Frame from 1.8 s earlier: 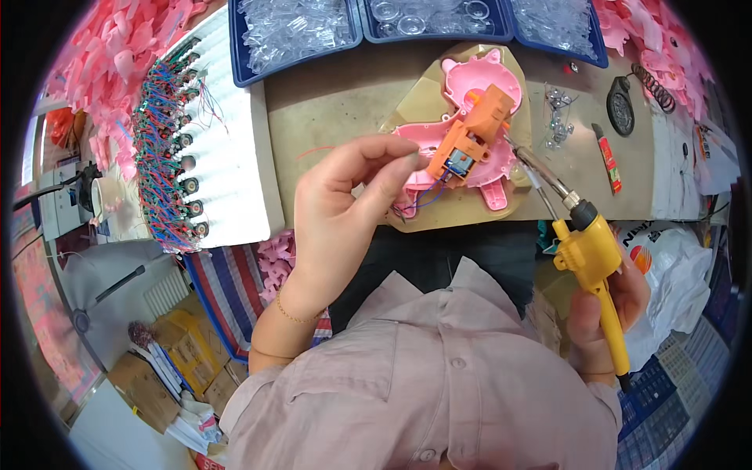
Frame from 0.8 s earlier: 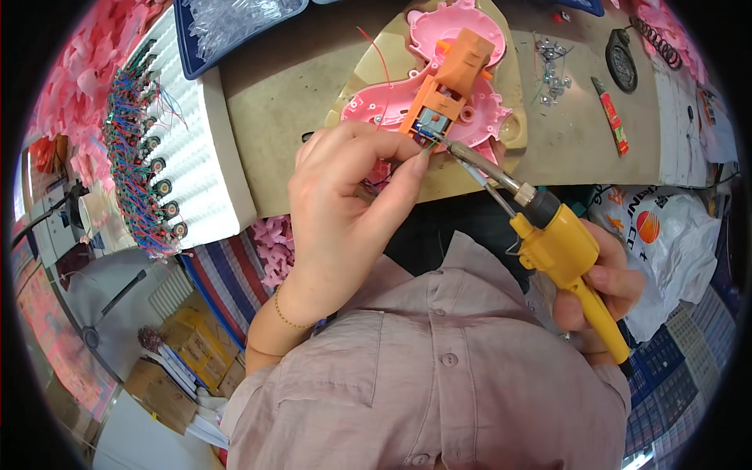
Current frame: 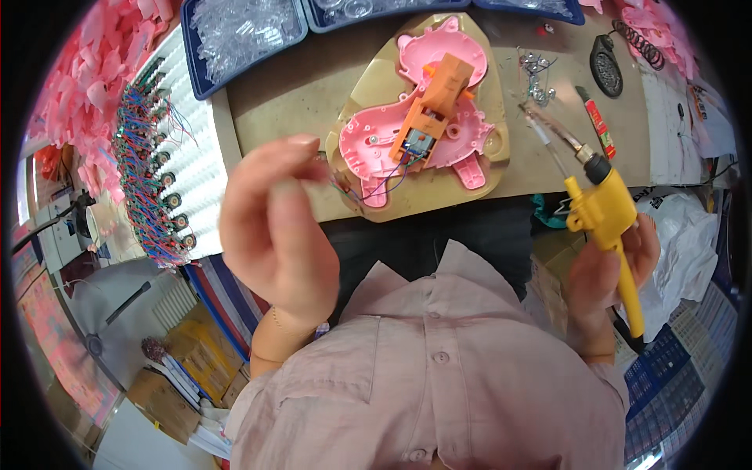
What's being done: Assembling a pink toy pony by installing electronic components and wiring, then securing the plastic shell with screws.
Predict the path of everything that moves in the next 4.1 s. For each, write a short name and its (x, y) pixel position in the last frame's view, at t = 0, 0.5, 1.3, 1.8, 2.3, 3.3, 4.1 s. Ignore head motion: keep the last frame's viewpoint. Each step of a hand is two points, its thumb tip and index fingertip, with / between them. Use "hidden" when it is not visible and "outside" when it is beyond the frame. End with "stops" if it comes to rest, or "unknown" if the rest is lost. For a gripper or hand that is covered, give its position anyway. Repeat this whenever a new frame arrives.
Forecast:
yellow soldering gun: (605, 207) (638, 184) (560, 225) (537, 240) (552, 229) (672, 175) (669, 91)
orange gearbox module: (432, 110) (423, 124) (402, 110) (402, 108) (403, 106) (399, 114) (403, 135)
left hand: (301, 191)/(271, 134) (411, 100)/(417, 75) (424, 149)/(414, 148) (425, 149)/(416, 147) (427, 149)/(414, 149) (414, 155)/(404, 153) (341, 187)/(337, 180)
right hand: (608, 267)/(636, 214) (646, 221)/(659, 186) (550, 303)/(611, 238) (539, 290)/(556, 227) (536, 296)/(595, 251) (666, 219)/(684, 189) (450, 85)/(437, 66)

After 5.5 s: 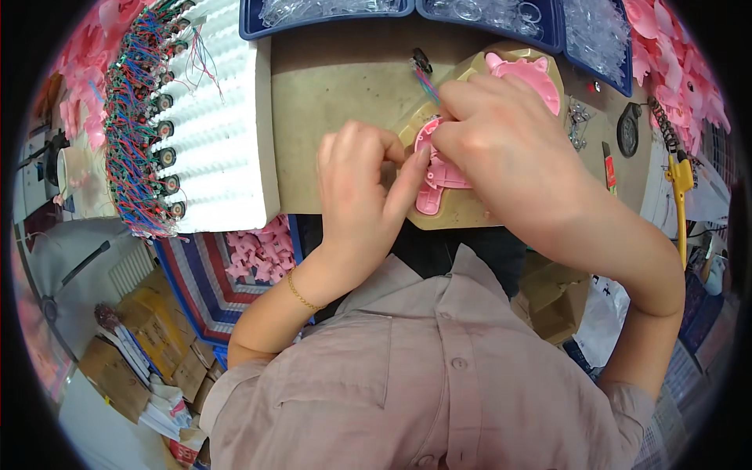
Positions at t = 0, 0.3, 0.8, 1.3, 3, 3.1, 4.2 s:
orange gearbox module: (493, 156) (493, 156) (493, 156) (513, 162) (471, 218) stops
wire harness with small round speaker: (429, 87) (427, 85) (434, 97) (441, 111) (497, 110) (498, 104) (501, 133)
left hand: (417, 157)/(404, 156) (403, 185)/(418, 154) (390, 203)/(419, 155) (420, 168)/(418, 143) (494, 122)/(489, 109) (500, 128)/(496, 115) (482, 136)/(487, 113)
right hand: (470, 162)/(477, 153) (468, 172)/(473, 156) (436, 149)/(425, 113) (558, 124)/(556, 109) (547, 159)/(533, 145) (556, 137)/(539, 117) (550, 185)/(543, 171)

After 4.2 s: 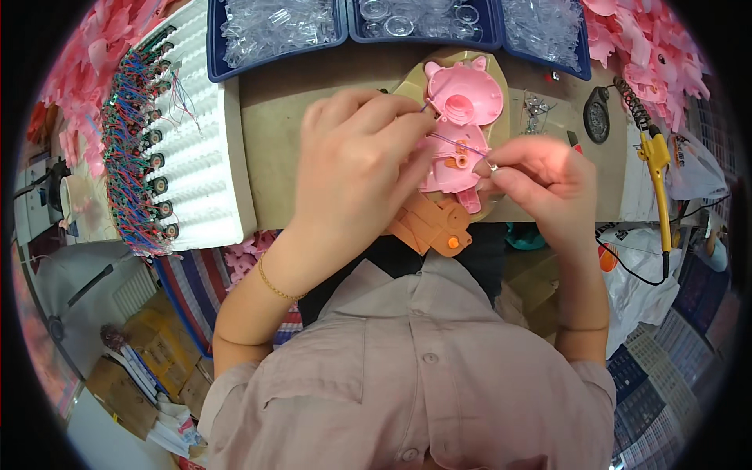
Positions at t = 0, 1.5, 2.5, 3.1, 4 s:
orange gearbox module: (430, 223) (430, 223) (428, 162) (457, 159) (459, 147)
wire harness with small round speaker: (439, 137) (406, 123) (372, 116) stops
left hand: (419, 143)/(419, 121) (417, 124)/(422, 107) (363, 209)/(381, 175) (426, 188)/(445, 152) (432, 179)/(442, 150)
right hand: (493, 180)/(484, 167) (441, 161)/(440, 147) (464, 195)/(432, 132) (475, 189)/(481, 140) (463, 166)/(480, 153)

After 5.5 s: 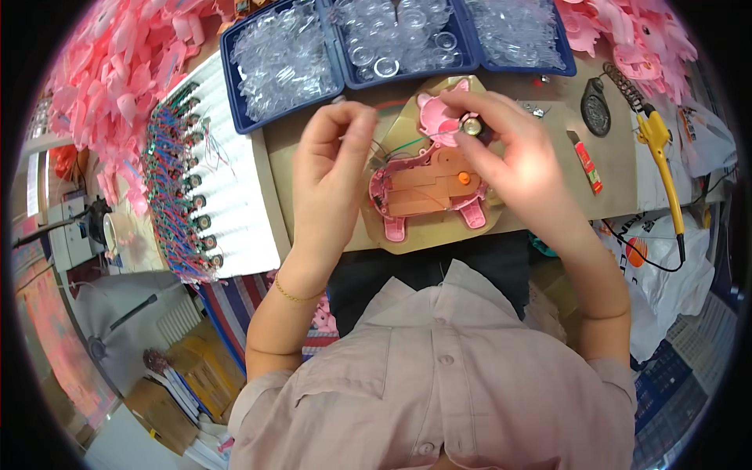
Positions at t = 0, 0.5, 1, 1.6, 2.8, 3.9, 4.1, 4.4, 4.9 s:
wire harness with small round speaker: (405, 146) (419, 145) (419, 154) (421, 155) (445, 159) (453, 139) (433, 177) stops
left hand: (371, 119)/(375, 114) (416, 157)/(403, 158) (407, 162)/(407, 157) (404, 161)/(410, 155) (432, 211)/(434, 181) (467, 201)/(474, 188) (434, 222)/(437, 218) (420, 225)/(422, 214) (426, 220)/(424, 194)
right hand: (459, 133)/(443, 100) (472, 121)/(475, 100) (461, 138)/(454, 120) (466, 134)/(470, 124) (489, 206)/(492, 196) (494, 145)/(491, 143) (511, 188)/(515, 184) (516, 190)/(523, 185) (514, 189)/(525, 183)

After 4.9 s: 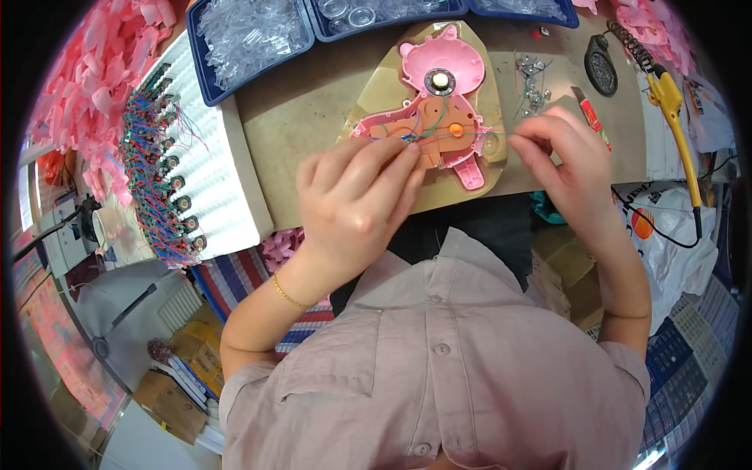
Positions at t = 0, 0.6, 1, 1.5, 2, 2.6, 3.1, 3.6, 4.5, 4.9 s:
wire harness with small round speaker: (417, 135) (414, 136) (412, 143) (414, 143) (413, 142) (403, 145) stops
pink pony shell half with leg linkage: hidden hidden hidden hidden hidden outside (121, 72) (270, 195) (223, 165) (267, 141)
small clear plastic part: hidden hidden hidden hidden hidden hidden (513, 57) (510, 85) (500, 144) (486, 136)
left hand: (412, 180)/(408, 150) (432, 188)/(443, 161) (431, 184)/(442, 163) (438, 188)/(443, 169) (442, 198)/(444, 169) (142, 14)/(134, 22) (87, 77)/(103, 66) (203, 237)/(224, 206) (248, 206)/(202, 149) (257, 197)/(265, 111)
right hand: (512, 143)/(525, 135) (502, 164)/(510, 151) (495, 135)/(484, 118) (490, 142)/(490, 131) (499, 69)/(495, 57) outside (522, 59)/(516, 49) (484, 57)/(465, 33) (497, 168)/(505, 136) (484, 163)/(495, 129)

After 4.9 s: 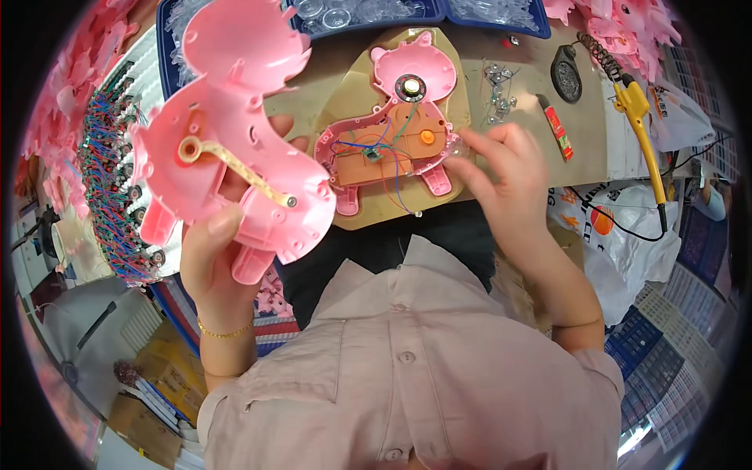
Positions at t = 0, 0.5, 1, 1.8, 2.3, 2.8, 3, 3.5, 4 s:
wire harness with small round speaker: (376, 150) (376, 150) (374, 154) hidden hidden hidden (350, 154) (397, 140) (382, 140)
pink pony shell half with leg linkage: (235, 147) (231, 157) (287, 128) (336, 130) (342, 128) (462, 129) (423, 118) (436, 116) (421, 109)
left hand: (227, 208)/(232, 114) (231, 197)/(241, 156) (282, 160)/(285, 131) (353, 186)/(337, 154) (361, 183)/(340, 148) (370, 152)/(404, 102) (353, 177)/(351, 154) (377, 194)/(383, 158) (381, 212)/(417, 164)
right hand: (451, 171)/(463, 137) (483, 164)/(467, 135) (396, 204)/(398, 194) (368, 167)/(374, 154) (377, 170)/(383, 158) (423, 128)/(395, 85) (410, 158)/(364, 100) (421, 134)/(397, 113) (373, 104)/(382, 107)

